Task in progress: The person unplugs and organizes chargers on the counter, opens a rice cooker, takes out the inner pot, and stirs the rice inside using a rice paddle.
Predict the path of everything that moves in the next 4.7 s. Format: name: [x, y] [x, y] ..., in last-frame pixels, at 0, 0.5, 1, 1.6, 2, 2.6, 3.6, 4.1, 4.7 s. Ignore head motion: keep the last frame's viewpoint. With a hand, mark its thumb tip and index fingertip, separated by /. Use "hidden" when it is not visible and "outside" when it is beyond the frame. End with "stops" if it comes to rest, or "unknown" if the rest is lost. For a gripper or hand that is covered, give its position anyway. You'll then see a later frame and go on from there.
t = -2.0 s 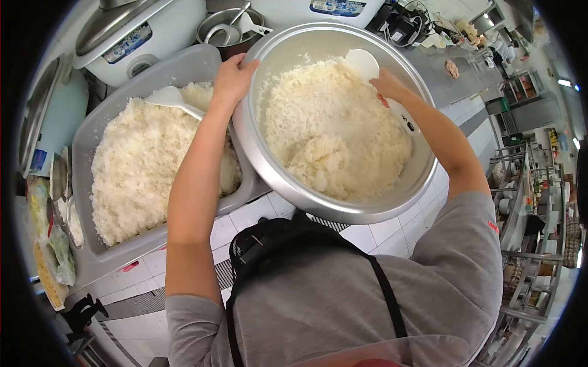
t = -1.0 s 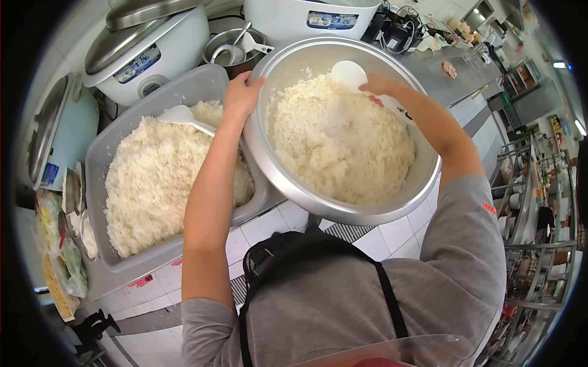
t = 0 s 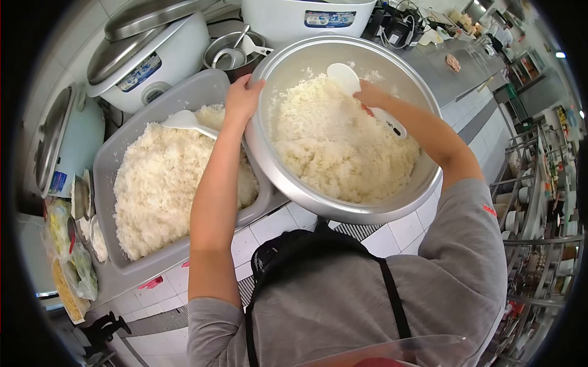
large silver rice cooker inner pot: [344, 130] [345, 128] [346, 128] [348, 130] [348, 145] [342, 136] [337, 137] stops
white plastic rice paddle: [357, 93] [359, 81] [310, 107] [416, 129] [443, 133] [382, 73] [337, 138] [344, 88] [339, 117]
left hand: [262, 79]/[252, 74] [262, 78]/[253, 74] [263, 78]/[254, 73] [259, 88]/[251, 87] [251, 144]/[242, 137] [254, 96]/[244, 93] [253, 94]/[244, 92] stops
right hand: [355, 93]/[356, 88] [360, 86]/[357, 76] [326, 107]/[315, 97] [420, 147]/[429, 127] [439, 147]/[445, 140] [385, 75]/[378, 65] [341, 134]/[339, 121] [340, 92]/[340, 90] [346, 118]/[346, 110]

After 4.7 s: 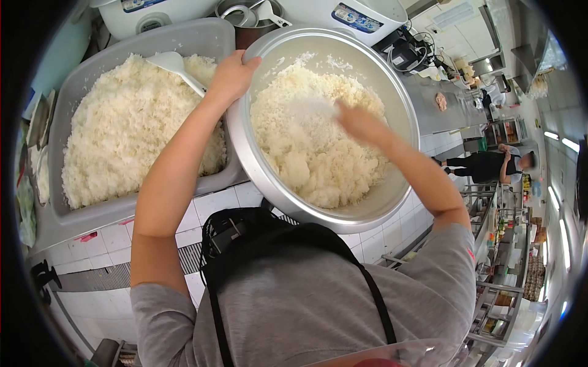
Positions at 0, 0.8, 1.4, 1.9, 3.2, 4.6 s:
white plastic rice paddle: [331, 112] [296, 123] [299, 137] [290, 123] [336, 141] [329, 141]
right hand: [338, 116]/[340, 108] [303, 128]/[298, 108] [310, 130]/[311, 116] [305, 127]/[299, 119] [344, 142]/[343, 138] [350, 139]/[346, 120]

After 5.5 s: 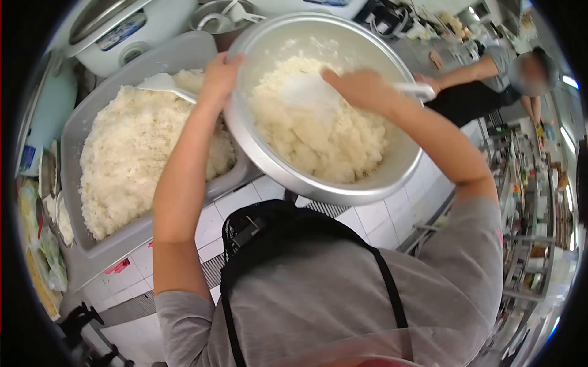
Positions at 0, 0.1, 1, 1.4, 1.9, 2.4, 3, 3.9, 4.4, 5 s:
large silver rice cooker inner pot: [323, 108] [324, 109] [326, 107] [337, 117] [339, 119] [335, 115] stops
white plastic rice paddle: [331, 91] [293, 91] [408, 127] [432, 138] [403, 58] [354, 58] [349, 100] [324, 92] [301, 75] [395, 68]
left hand: [242, 51]/[236, 53] [243, 53]/[237, 56] [240, 52]/[229, 51] [239, 90]/[231, 88] [254, 61]/[231, 52] [260, 57]/[251, 50] stops
right hand: [331, 87]/[327, 82] [309, 84]/[309, 83] [403, 140]/[420, 120] [422, 139]/[431, 129] [407, 64]/[408, 47] [359, 56]/[358, 48] [364, 105]/[360, 91] [342, 102]/[333, 87] [314, 75]/[307, 66] [398, 66]/[397, 56]

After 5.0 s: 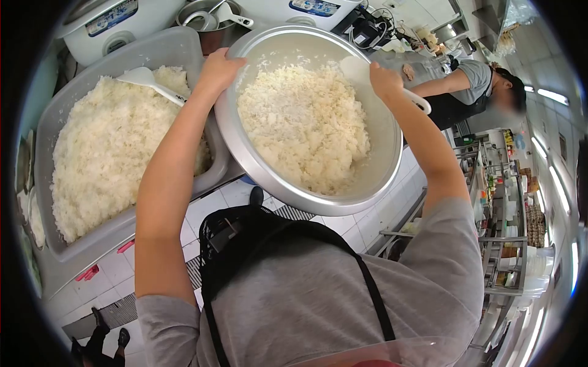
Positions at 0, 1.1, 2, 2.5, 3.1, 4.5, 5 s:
white plastic rice paddle: [371, 78] [345, 82] [334, 93] [332, 66] [314, 104] [348, 118] [381, 130]
right hand: [374, 77]/[373, 67] [352, 89]/[351, 75] [337, 98]/[338, 86] [341, 69]/[335, 57] [336, 111]/[327, 88] [352, 125]/[352, 111] [380, 137]/[382, 135]

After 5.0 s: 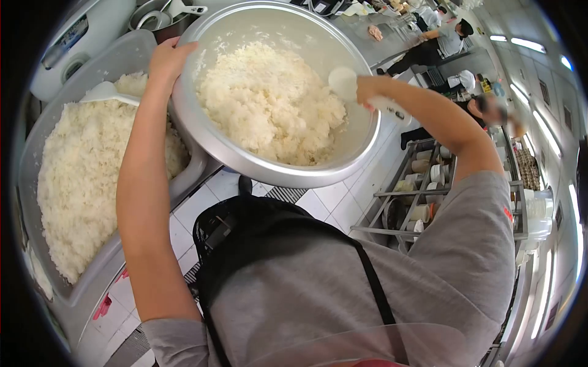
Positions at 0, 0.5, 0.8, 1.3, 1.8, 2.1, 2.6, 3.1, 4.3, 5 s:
white plastic rice paddle: [357, 91] [325, 139] [311, 88] [287, 106] [277, 102] [299, 98] [245, 119] [247, 85] [330, 122] [285, 73]
right hand: [358, 98]/[360, 96] [311, 142]/[309, 134] [319, 95]/[312, 79] [305, 114]/[298, 95] [305, 107]/[286, 91] [319, 104]/[307, 86] [283, 121]/[261, 108] [272, 84]/[255, 75] [340, 134]/[344, 122] [298, 77]/[294, 58]

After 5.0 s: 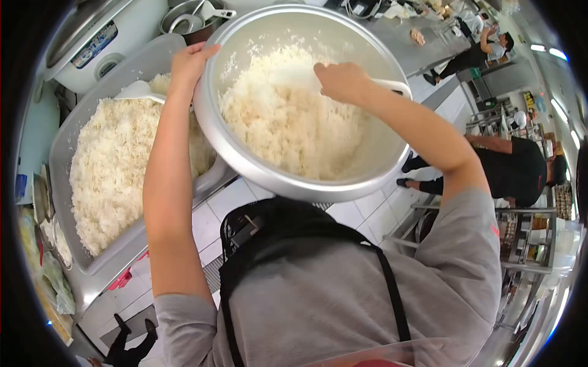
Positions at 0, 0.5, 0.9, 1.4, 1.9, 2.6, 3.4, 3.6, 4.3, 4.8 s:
large silver rice cooker inner pot: [302, 103] [300, 112] [303, 104] [303, 100] [321, 94] [313, 78] [282, 67] stops
white plastic rice paddle: [317, 78] [378, 102] [376, 89] [420, 77] [424, 88] [407, 71] [172, 68] [80, 168] hidden hidden
left hand: [218, 44]/[210, 43] [219, 43]/[209, 42] [220, 44]/[211, 44] [217, 45]/[204, 45] [210, 104]/[188, 91] [198, 74]/[191, 55] [143, 320]/[142, 322] [227, 325]/[226, 325] [184, 345]/[182, 344] [177, 350]/[181, 347]
right hand: [330, 83]/[326, 63] [389, 117]/[393, 111] [381, 105]/[382, 90] [413, 91]/[423, 79] [407, 91]/[406, 91] [398, 77]/[395, 78] [243, 78]/[221, 57] [92, 163]/[86, 153] unknown

